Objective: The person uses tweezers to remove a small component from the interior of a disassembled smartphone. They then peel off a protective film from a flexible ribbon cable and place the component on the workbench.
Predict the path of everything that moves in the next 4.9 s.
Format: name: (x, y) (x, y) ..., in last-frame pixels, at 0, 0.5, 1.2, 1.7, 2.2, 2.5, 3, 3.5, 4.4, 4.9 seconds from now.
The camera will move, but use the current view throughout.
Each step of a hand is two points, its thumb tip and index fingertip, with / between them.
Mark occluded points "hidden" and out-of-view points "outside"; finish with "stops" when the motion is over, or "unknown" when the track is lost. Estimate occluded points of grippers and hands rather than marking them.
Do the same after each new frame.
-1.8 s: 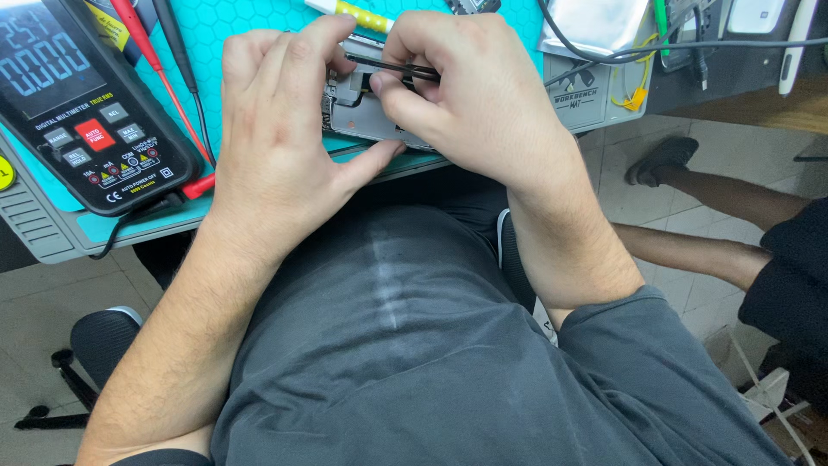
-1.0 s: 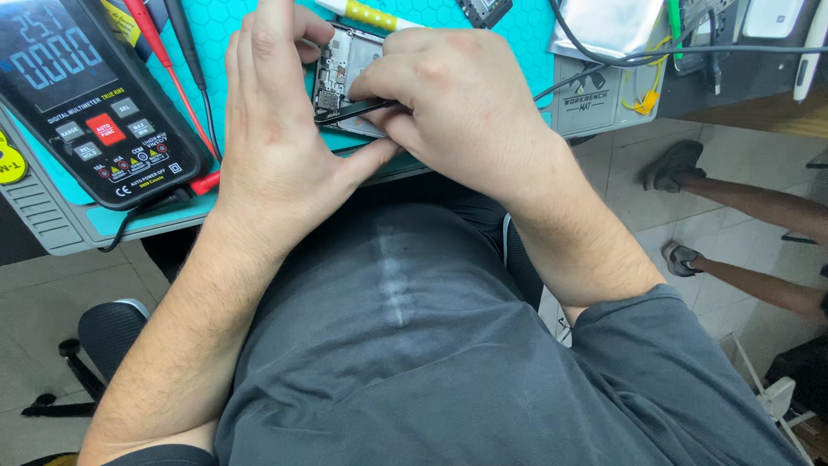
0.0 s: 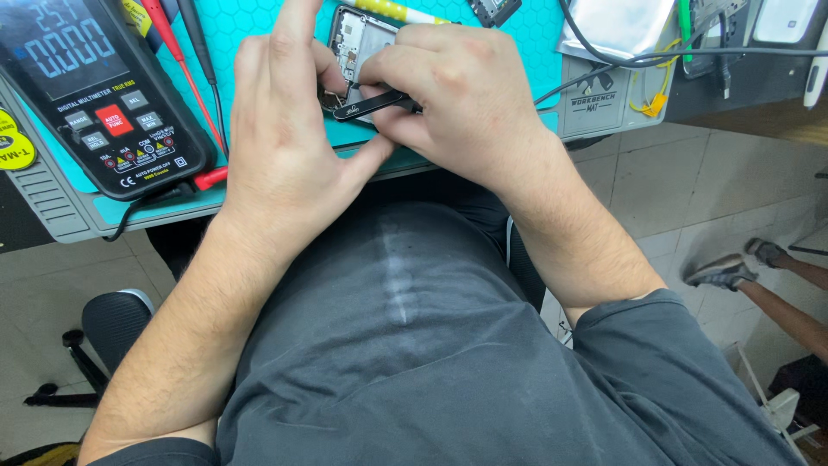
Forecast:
black tweezers: (378, 104) (508, 63) (437, 135) (445, 107) (421, 89) (415, 89) (412, 87) (412, 84) (433, 94) (423, 104)
disassembled smartphone: (367, 52) (413, 80) (413, 80) (413, 80) (397, 74) (399, 74) (397, 73) (398, 71) (403, 76) (403, 76)
left hand: (378, 120)/outside (334, 102)/(351, 60) (369, 107)/(344, 111) (358, 109)/(329, 125) (362, 111)/(332, 120) (362, 110)/(332, 120) (359, 109)/(327, 120) (359, 106)/(325, 120) (337, 109)/(329, 117) (331, 117)/(330, 120)
right hand: (393, 107)/(374, 89) (472, 55)/(451, 41) (434, 144)/(448, 129) (418, 108)/(428, 98) (406, 93)/(413, 78) (400, 92)/(407, 82) (404, 90)/(412, 76) (402, 85)/(412, 73) (413, 99)/(415, 88) (410, 105)/(400, 89)

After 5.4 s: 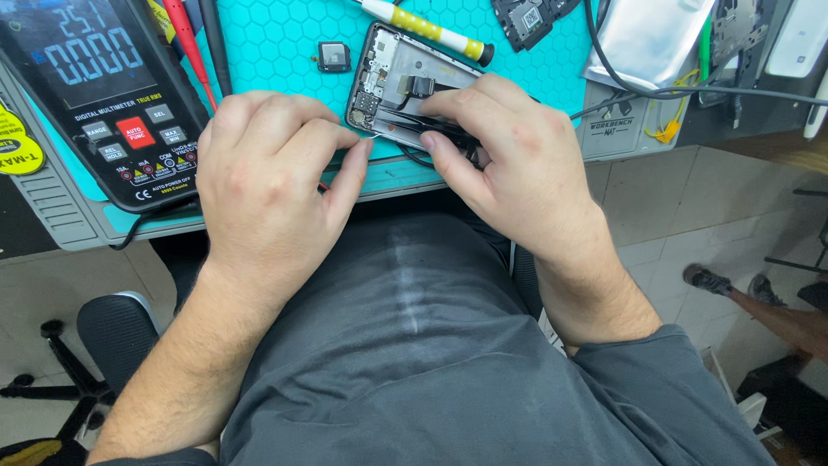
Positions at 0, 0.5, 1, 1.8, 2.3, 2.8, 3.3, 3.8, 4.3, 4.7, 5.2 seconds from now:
black tweezers: (446, 128) (449, 132) (450, 129) (445, 130) (445, 128) (446, 132) (465, 170) (473, 94) (470, 103) (456, 126) (505, 127)
disassembled smartphone: (430, 93) (430, 93) (430, 93) (430, 93) (430, 93) (434, 93) (439, 100) (437, 102) (439, 101) (435, 97) (449, 104)
left hand: (364, 135)/(341, 148) (362, 133)/(340, 139) (363, 135)/(338, 138) (363, 135)/(338, 140) (362, 127)/(340, 136) (361, 130)/(334, 121) (364, 128)/(335, 84) (363, 129)/(345, 81) (363, 127)/(342, 97) stops
right hand: (431, 134)/(424, 111) (436, 134)/(428, 119) (434, 130)/(431, 113) (436, 133)/(430, 115) (434, 130)/(426, 117) (435, 130)/(422, 114) (429, 159)/(451, 154) (462, 93)/(463, 90) (465, 106)/(458, 99) (432, 134)/(436, 118) (480, 131)/(480, 114)

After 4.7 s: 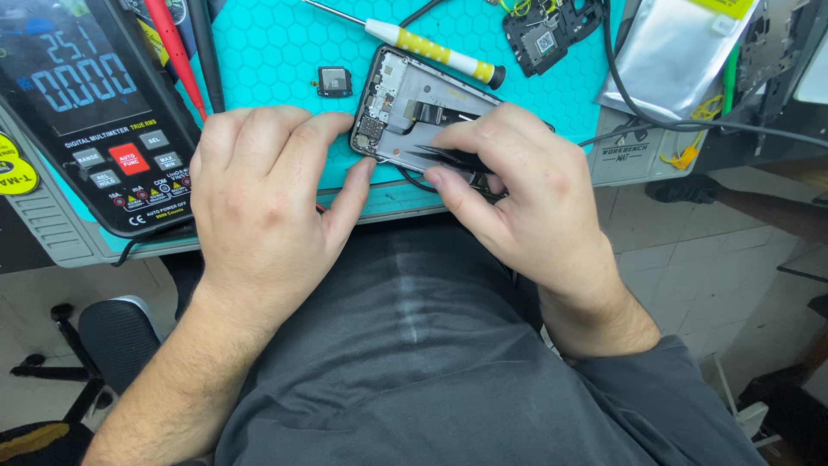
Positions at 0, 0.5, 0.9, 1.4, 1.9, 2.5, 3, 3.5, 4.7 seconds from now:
black tweezers: (459, 158) (511, 160) (515, 155) (512, 152) (506, 148) (591, 142) (528, 135) (501, 124) (543, 138)
disassembled smartphone: (440, 119) (455, 133) stops
black flexible ribbon cable: (440, 115) (440, 115) (440, 115) (442, 121) (442, 118) (451, 118) (463, 122) (455, 119) (433, 127)
left hand: (365, 154)/(342, 121) (368, 174)/(345, 127) (401, 173)/(393, 129) (415, 119)/(419, 109) (397, 109)/(393, 113) (392, 120)/(408, 110) (417, 133)/(444, 100) (409, 131)/(449, 99) (403, 136)/(404, 95)
right hand: (434, 164)/(438, 149) (484, 163)/(485, 145) (499, 161)/(494, 134) (496, 159)/(493, 134) (495, 153)/(491, 131) (560, 130)/(563, 117) (500, 129)/(506, 115) (498, 121)/(504, 111) (479, 140)/(505, 127)

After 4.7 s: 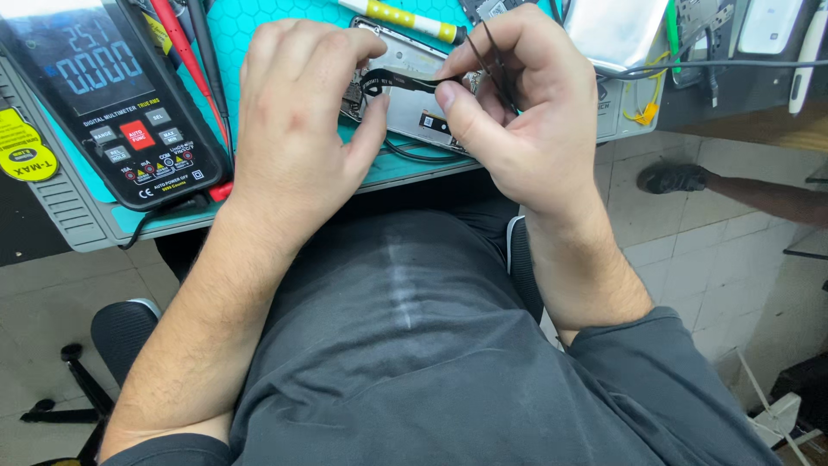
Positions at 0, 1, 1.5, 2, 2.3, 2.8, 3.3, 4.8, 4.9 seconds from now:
black tweezers: (499, 75) (420, 93) (408, 83) (398, 83) (399, 82) stops
disassembled smartphone: (417, 93) (400, 72) (391, 64) (384, 67) stops
black flexible ribbon cable: (404, 82) (321, 69) (321, 70) (320, 69) (319, 70) (319, 79) (319, 80) (318, 87) (317, 88)
left hand: (379, 98)/(374, 53) (340, 77)/(292, 8) (336, 78)/(297, 29) (339, 71)/(297, 42) (337, 71)/(304, 37) (326, 80)/(307, 37) (326, 81)/(304, 38) (325, 77)/(308, 44) (323, 78)/(309, 46)
right hand: (445, 87)/(464, 69) (405, 96)/(408, 83) (397, 82)/(400, 80) (396, 78)/(399, 81) (396, 78)/(401, 75) (399, 82)/(401, 79) (399, 78)/(399, 77) stops

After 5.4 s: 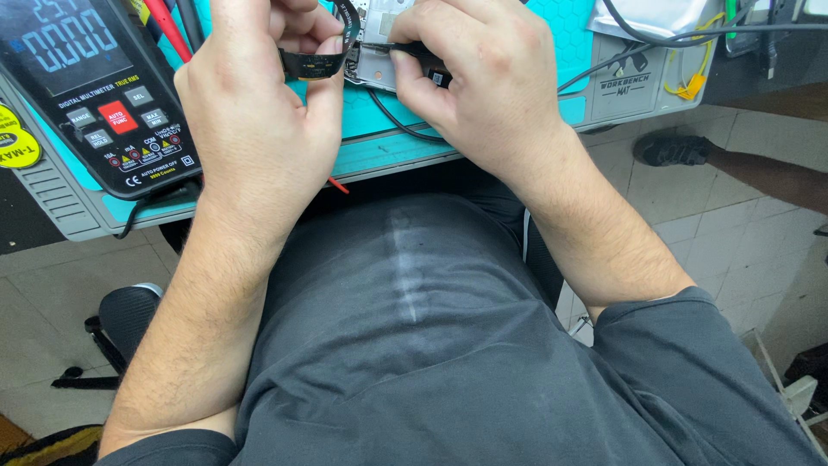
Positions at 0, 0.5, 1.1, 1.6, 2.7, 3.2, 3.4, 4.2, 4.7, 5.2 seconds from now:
black tweezers: (411, 49) (416, 50) (423, 53) (426, 74) (414, 136) (484, 136) (486, 150) (483, 167) (484, 169) (477, 161)
disassembled smartphone: (382, 39) (385, 39) (398, 43) (398, 43) (439, 70) (482, 82) (486, 82) (483, 93) stops
black flexible ribbon cable: (313, 63) (318, 43) (320, 2) (333, 13) (369, 65) (396, 109) (404, 123) (401, 134) (409, 127) (414, 123)
left hand: (322, 48)/(304, 14) (338, 43)/(302, 12) (317, 69)/outside (326, 92)/outside (309, 53)/outside (415, 141)/(421, 116) (411, 147)/(414, 114) (424, 157)/(411, 117) (425, 156)/(425, 110) (426, 153)/(422, 107)
right hand: (402, 52)/(405, 46) (412, 48)/(414, 48) (411, 53)/(408, 42) (413, 77)/(418, 68) (430, 132)/(422, 130) (478, 143)/(471, 122) (488, 157)/(474, 132) (475, 166)/(483, 169) (473, 162)/(479, 168) (465, 156)/(478, 160)

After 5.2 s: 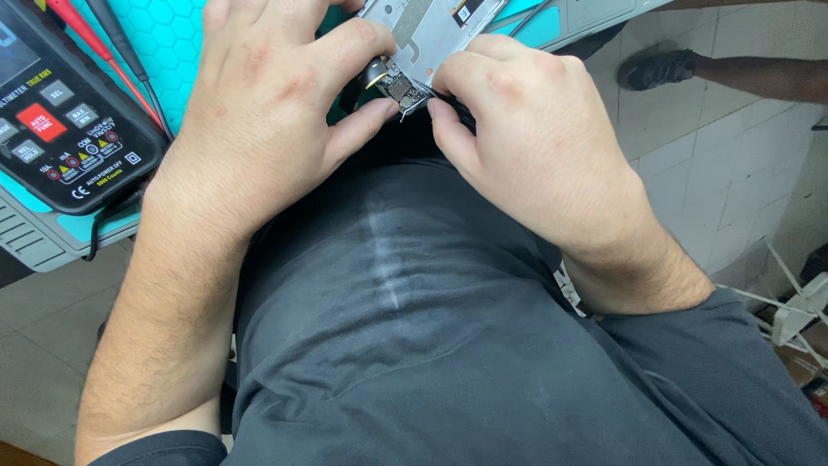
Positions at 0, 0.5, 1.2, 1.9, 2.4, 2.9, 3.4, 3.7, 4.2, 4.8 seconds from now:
black tweezers: (450, 104) (459, 108) (470, 75) (417, 70) (469, 45) (491, 58) (484, 48) (490, 56) (509, 28) (477, 65)
disassembled smartphone: (433, 21) (434, 23) (428, 25) (425, 16) (421, 22) (426, 19) outside outside outside outside
black flexible ribbon cable: (373, 73) (371, 72) (372, 61) (374, 55) (375, 53) (371, 31) (363, 18) (361, 11) outside (424, 35)
left hand: (393, 105)/(377, 51) (392, 105)/(377, 49) (402, 63)/(371, 52) (402, 65)/(371, 48) (406, 57)/(369, 49) (399, 44)/(373, 21) (398, 24)/outside (391, 16)/outside (389, 16)/outside (340, 75)/(312, 37)
right hand: (436, 101)/(452, 103) (442, 98)/(448, 99) (420, 90)/(435, 83) (417, 75)/(434, 75) (442, 39)/(471, 58) (452, 51)/(446, 29) (464, 38)/(452, 42) (460, 43)/(469, 63) (443, 48)/(466, 41) (421, 60)/(432, 57)

